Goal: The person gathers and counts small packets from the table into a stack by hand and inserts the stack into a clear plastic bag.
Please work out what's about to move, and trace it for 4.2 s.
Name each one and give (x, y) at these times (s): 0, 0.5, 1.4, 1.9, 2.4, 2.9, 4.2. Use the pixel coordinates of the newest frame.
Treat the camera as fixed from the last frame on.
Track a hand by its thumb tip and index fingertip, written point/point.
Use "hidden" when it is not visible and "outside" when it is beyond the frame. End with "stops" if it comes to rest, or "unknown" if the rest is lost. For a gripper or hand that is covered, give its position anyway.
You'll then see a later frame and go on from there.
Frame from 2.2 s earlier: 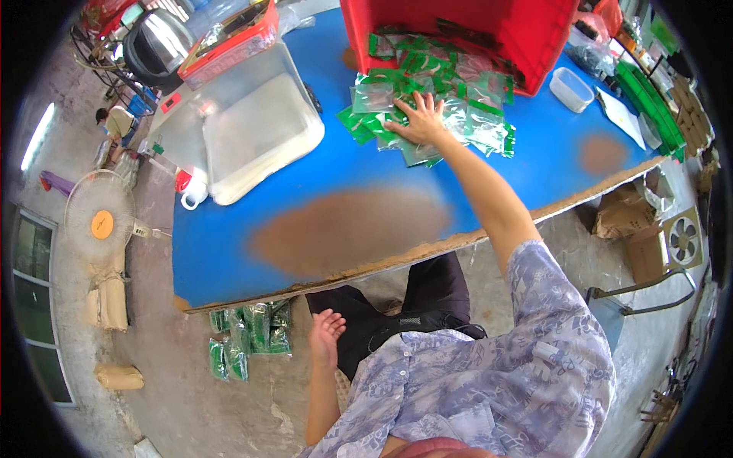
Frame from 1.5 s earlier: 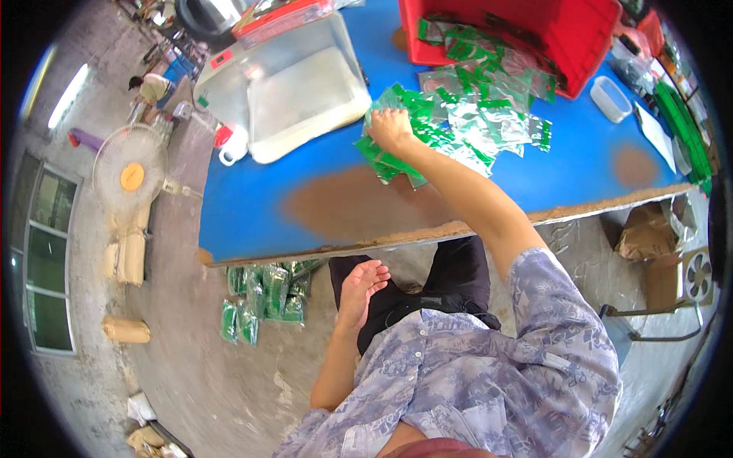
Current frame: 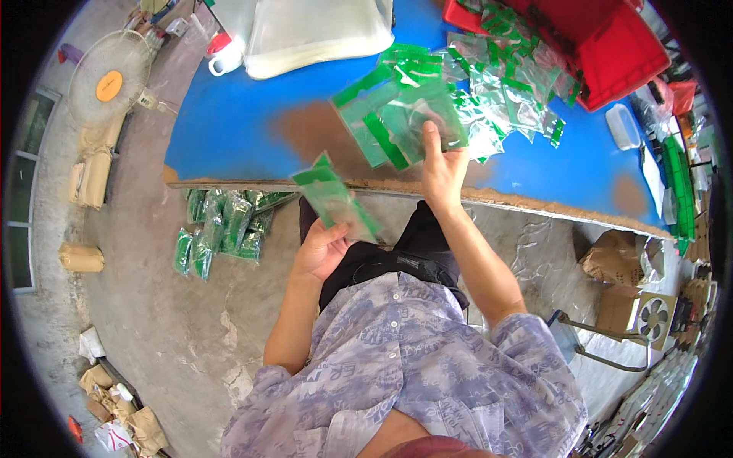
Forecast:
stack of green and clear packets: (336, 200) (327, 165) (351, 185) (373, 186) (352, 183) (317, 197) (320, 188)
left hand: (342, 225)/(345, 198) (344, 192)/(341, 170) (355, 212)/(353, 193) (379, 211)/(378, 194) (353, 209)/(350, 184) (322, 222)/(328, 194) (320, 217)/(316, 196)
right hand: (428, 122)/(423, 117) (436, 138)/(427, 135) (382, 212)/(384, 195) (445, 162)/(468, 131) (390, 110)/(407, 96) (360, 182)/(358, 184) (370, 137)/(378, 99)

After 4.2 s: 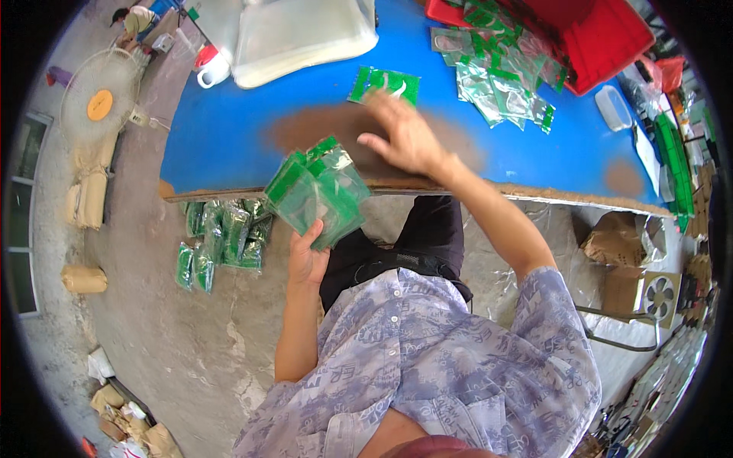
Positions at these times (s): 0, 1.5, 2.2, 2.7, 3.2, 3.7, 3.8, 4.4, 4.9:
stack of green and clear packets: (317, 192) (356, 136) (335, 190) (331, 199) (345, 189) (326, 198) (332, 191) (338, 193) (327, 191)
loose pile of green and clear packets: (500, 74) (500, 74) (467, 82) (497, 55) stops
left hand: (319, 221)/(313, 201) (371, 160)/(367, 142) (340, 212)/(337, 193) (337, 222)/(332, 197) (343, 218)/(338, 196) (330, 230)/(327, 203) (335, 226)/(330, 199) (338, 226)/(337, 203) (324, 223)/(324, 199)
right hand: (363, 139)/(368, 101) (368, 172)/(373, 120) (430, 131)/(454, 107) (387, 191)/(387, 167) (394, 134)/(402, 119) (401, 116)/(418, 103) (381, 171)/(380, 157) (373, 169)/(371, 158) (372, 161)/(381, 155)

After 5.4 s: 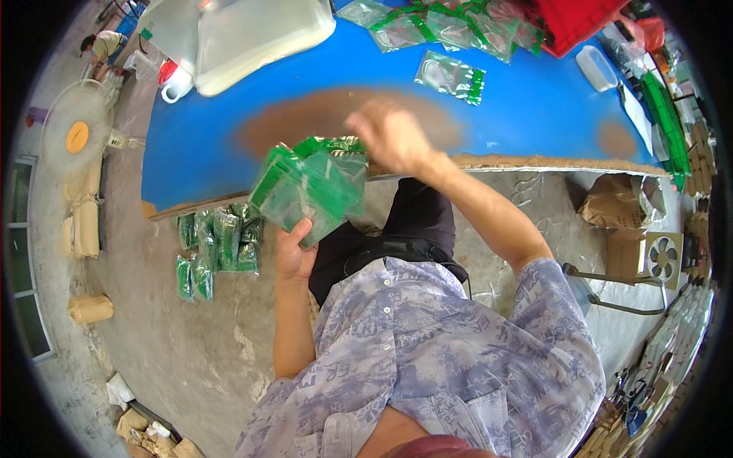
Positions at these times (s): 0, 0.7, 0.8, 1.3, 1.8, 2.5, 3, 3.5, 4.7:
stack of green and clear packets: (307, 189) (299, 199) (307, 194) (294, 194) (304, 191) (303, 191) (323, 114) (323, 116) (281, 171)
loose pile of green and clear packets: (449, 31) (449, 31) (449, 31) (449, 31) (449, 31) (449, 31) (449, 31) (449, 31) (398, 58)
left hand: (306, 223)/(298, 197) (298, 240)/(295, 211) (303, 237)/(298, 210) (288, 239)/(288, 209) (298, 234)/(298, 203) (305, 213)/(309, 192) (332, 133)/(281, 78) (337, 136)/(290, 84) (279, 190)/(284, 170)
right hand: (356, 128)/(367, 125) (343, 118)/(354, 112) (333, 94)/(334, 95) (365, 92)/(370, 80) (333, 150)/(324, 141) (317, 213)/(322, 150) (336, 143)/(347, 73) (339, 141)/(340, 84) (365, 128)/(375, 89)

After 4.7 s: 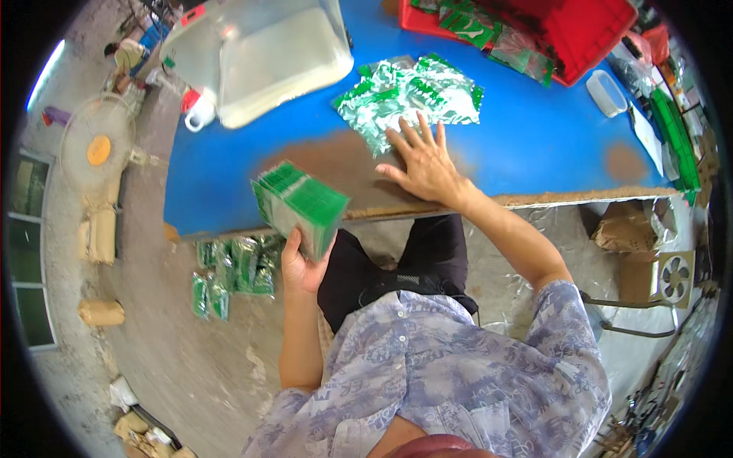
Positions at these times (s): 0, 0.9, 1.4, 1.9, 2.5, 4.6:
stack of green and clear packets: (299, 207) (322, 236) (308, 230) (344, 146) (353, 144) (521, 155)
loose pile of green and clear packets: (410, 98) (412, 102) (447, 84) (470, 74) stops
left hand: (297, 227)/(301, 206) (312, 270)/(318, 242) (306, 265)/(303, 234) (359, 186)/(332, 137) (359, 190)/(328, 146) (299, 62)/(290, 66)
right hand: (379, 168)/(389, 128) (381, 181)/(384, 155) (387, 107)/(397, 89) (359, 191)/(365, 128) (348, 174)/(365, 133) (548, 142)/(514, 119)

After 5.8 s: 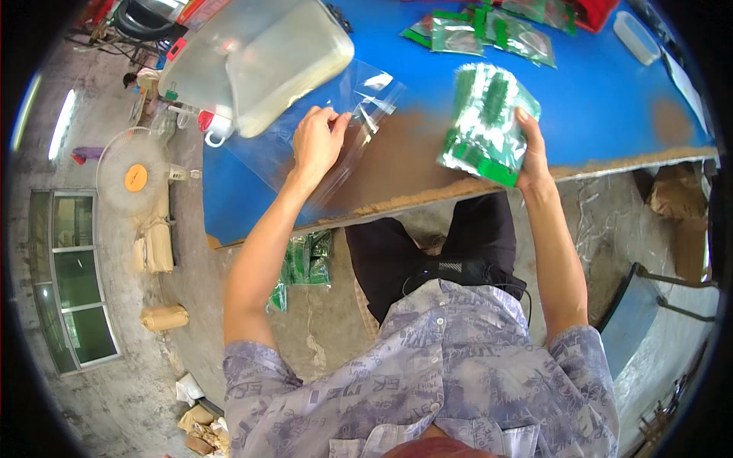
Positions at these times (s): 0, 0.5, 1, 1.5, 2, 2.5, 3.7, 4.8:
stack of green and clear packets: (489, 124) (478, 136) (432, 121) (415, 165) (418, 170) (400, 156) (380, 154) (348, 139)
large clear plastic bag: (321, 135) (335, 138) (444, 120) (446, 159) (461, 183) (436, 168) (413, 179) (386, 164)
left hand: (345, 118)/(334, 123) (353, 125)/(350, 126) (475, 168)/(478, 165) (471, 67)/(494, 55) (316, 149)/(308, 144) (328, 151)/(378, 137) (339, 165)/(348, 158) (319, 142)/(307, 117)
right hand: (518, 111)/(492, 107) (485, 120)/(475, 111) (426, 114)/(421, 110) (390, 151)/(386, 130) (413, 143)/(406, 143) (440, 99)/(393, 129) (418, 129)/(393, 137) (373, 165)/(378, 148)

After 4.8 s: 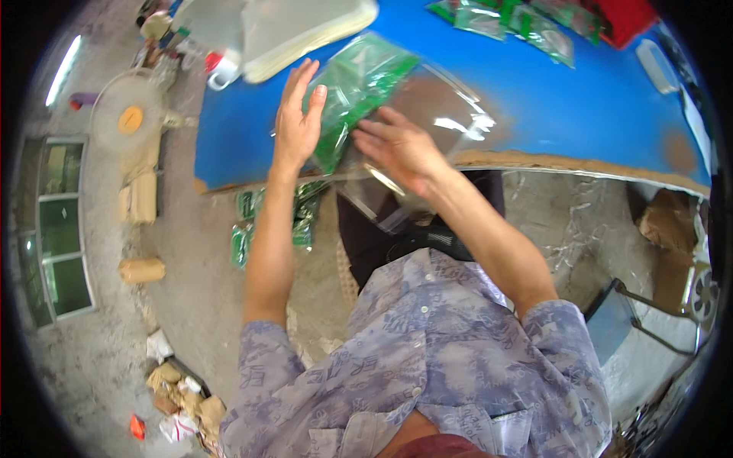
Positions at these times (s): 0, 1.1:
stack of green and clear packets: (353, 96) (270, 128)
large clear plastic bag: (387, 126) (294, 138)
left hand: (323, 95)/(315, 70) (342, 129)/(319, 79)
right hand: (375, 123)/(381, 111) (454, 4)/outside

